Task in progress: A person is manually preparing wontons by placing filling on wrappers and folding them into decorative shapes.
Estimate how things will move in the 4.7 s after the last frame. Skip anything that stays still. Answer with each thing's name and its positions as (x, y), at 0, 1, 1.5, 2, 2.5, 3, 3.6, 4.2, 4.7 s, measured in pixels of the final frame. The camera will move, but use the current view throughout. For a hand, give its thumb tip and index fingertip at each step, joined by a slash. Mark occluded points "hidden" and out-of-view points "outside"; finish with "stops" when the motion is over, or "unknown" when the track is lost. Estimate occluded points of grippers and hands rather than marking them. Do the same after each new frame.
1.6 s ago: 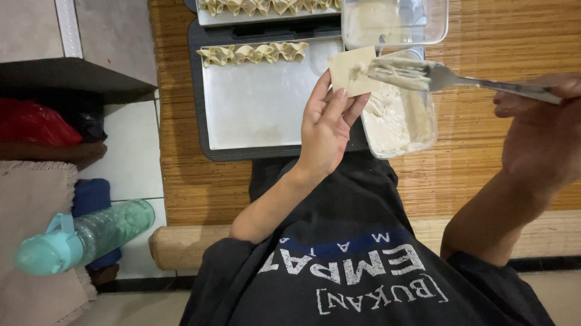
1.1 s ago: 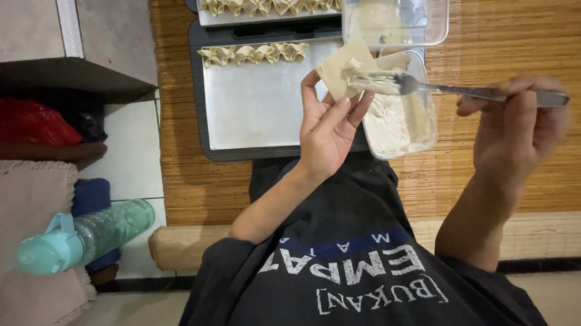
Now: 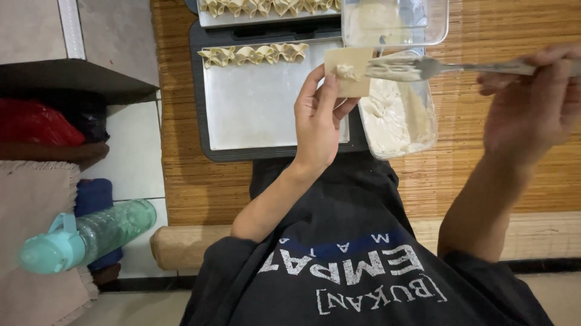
square wonton wrapper: (348, 72) (330, 66) (335, 80) (345, 93) (350, 90) (350, 97) (355, 83) (349, 76) (344, 76)
metal fork: (478, 67) (478, 62) (467, 87) (444, 71) (441, 70) (458, 82) (506, 66) (434, 92) (443, 91)
left hand: (332, 83)/(340, 66) (314, 79)/(320, 57) (320, 93)/(324, 70) (333, 104)/(337, 82) (338, 101)/(343, 80) (335, 98)/(340, 77) (335, 94)/(344, 70) (328, 90)/(336, 61) (325, 92)/(332, 65)
right hand: (560, 63)/(539, 59) (549, 70)/(535, 62) (504, 72)/(498, 79) (468, 57)/(454, 62) (480, 54)/(461, 61) (510, 65)/(492, 68) outside/(557, 63) (477, 97)/(470, 97) (490, 92)/(485, 89)

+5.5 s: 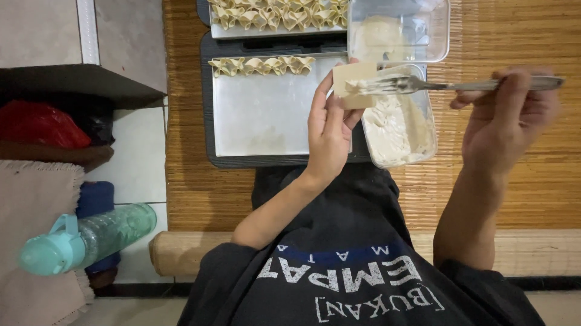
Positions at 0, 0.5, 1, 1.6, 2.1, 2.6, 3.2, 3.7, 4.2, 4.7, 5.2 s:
square wonton wrapper: (354, 85) (351, 84) (367, 80) (364, 96) (359, 90) (377, 79) (362, 91) (356, 87) stops
metal fork: (458, 86) (446, 85) (482, 81) (467, 103) (458, 98) (490, 79) (466, 99) (488, 93) (489, 77) (483, 88) (473, 86)
left hand: (340, 99)/(340, 70) (335, 98)/(339, 73) (356, 106)/(351, 68) (343, 94)/(365, 80) (338, 93)/(354, 86) (363, 107)/(367, 81) (343, 89)/(361, 74) (339, 85)/(356, 63) (338, 87)/(353, 66) (335, 86)/(350, 62) (338, 87)/(351, 61)
right hand: (515, 79)/(502, 76) (495, 72)/(487, 72) (543, 86)/(535, 75) (520, 105)/(518, 98) (511, 102)/(513, 98) (549, 85)/(548, 78) (516, 97)/(519, 94) (547, 97)/(546, 90) (555, 84)/(556, 74) (539, 91)/(547, 80) (524, 91)/(528, 82)

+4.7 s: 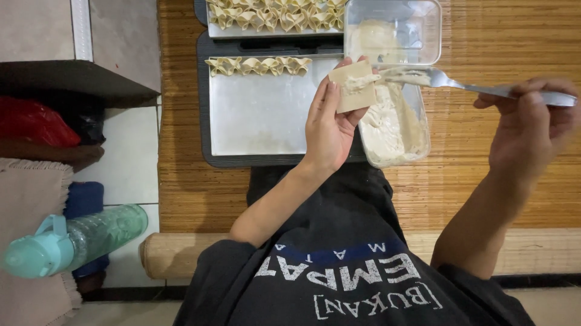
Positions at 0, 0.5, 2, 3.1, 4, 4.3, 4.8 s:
square wonton wrapper: (353, 86) (354, 86) (374, 90) (343, 90) (345, 110) stops
metal fork: (478, 89) (469, 87) (462, 98) (428, 113) (429, 153) stops
left hand: (335, 85)/(350, 62) (338, 87)/(351, 61) (353, 94)/(357, 59) (339, 124)/(323, 67) (351, 127)/(327, 84) (350, 124)/(322, 79) (351, 121)/(322, 79)
right hand: (530, 92)/(538, 83) (516, 92)/(520, 84) (516, 101)/(518, 94) (446, 124)/(447, 114) (350, 122)/(363, 110) (351, 122)/(365, 114) (352, 118)/(372, 91)

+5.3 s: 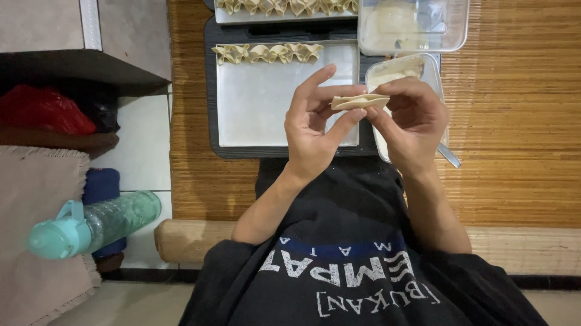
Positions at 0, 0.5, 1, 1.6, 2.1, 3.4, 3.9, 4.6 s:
square wonton wrapper: (360, 101) (362, 102) (358, 104) (372, 120) (372, 124) (360, 105) (343, 99) (349, 108)
left hand: (366, 113)/(332, 66) (366, 113)/(340, 71) (358, 112)/(329, 69) (369, 129)/(341, 90) (370, 127)/(343, 96) (360, 112)/(356, 93) (344, 105)/(337, 95) (353, 110)/(342, 105)
right hand: (366, 109)/(384, 88) (392, 103)/(378, 106) (378, 113)/(395, 88) (376, 122)/(380, 114) (363, 135)/(380, 111) (363, 100)/(374, 79) (366, 108)/(376, 115) (359, 124)/(367, 112)

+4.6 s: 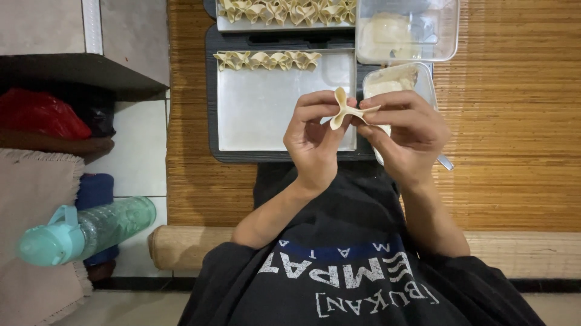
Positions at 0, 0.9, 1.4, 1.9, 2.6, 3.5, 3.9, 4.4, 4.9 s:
square wonton wrapper: (349, 110) (360, 121) (359, 118) (357, 117) (362, 112) (374, 127) (379, 138) (382, 142) (386, 148)
left hand: (352, 113)/(342, 108) (347, 116)/(347, 102) (346, 114)/(352, 100) (346, 114)/(352, 100) (345, 114)/(353, 101) (365, 131)/(366, 117) (371, 136)/(370, 125) (373, 143)/(370, 130) (377, 149)/(371, 139)
right hand: (358, 126)/(366, 115) (375, 123)/(382, 114) (375, 120)/(377, 111) (366, 122)/(371, 99) (391, 108)/(385, 76) (375, 131)/(391, 115) (379, 140)/(435, 86) (381, 145)/(432, 88) (387, 148)/(432, 91)

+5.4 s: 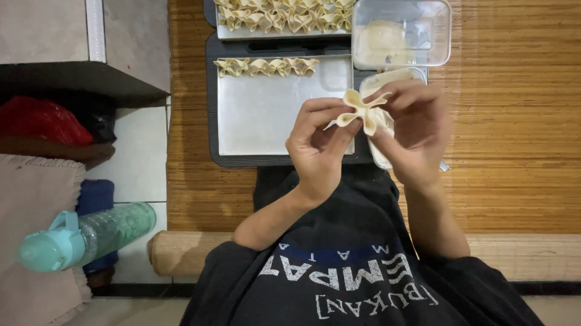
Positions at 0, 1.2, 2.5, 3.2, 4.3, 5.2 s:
square wonton wrapper: (362, 111) (361, 119) (367, 127) (362, 117) (340, 128) (354, 131)
left hand: (358, 125)/(352, 114) (357, 121)/(353, 110) (365, 133)/(335, 109) (347, 140)/(324, 118) (337, 129)/(318, 121) (343, 139)/(297, 131)
right hand: (368, 131)/(401, 104) (363, 124)/(368, 110) (370, 129)/(370, 118) (358, 125)/(365, 117) (349, 134)/(350, 109) (379, 118)/(367, 121)

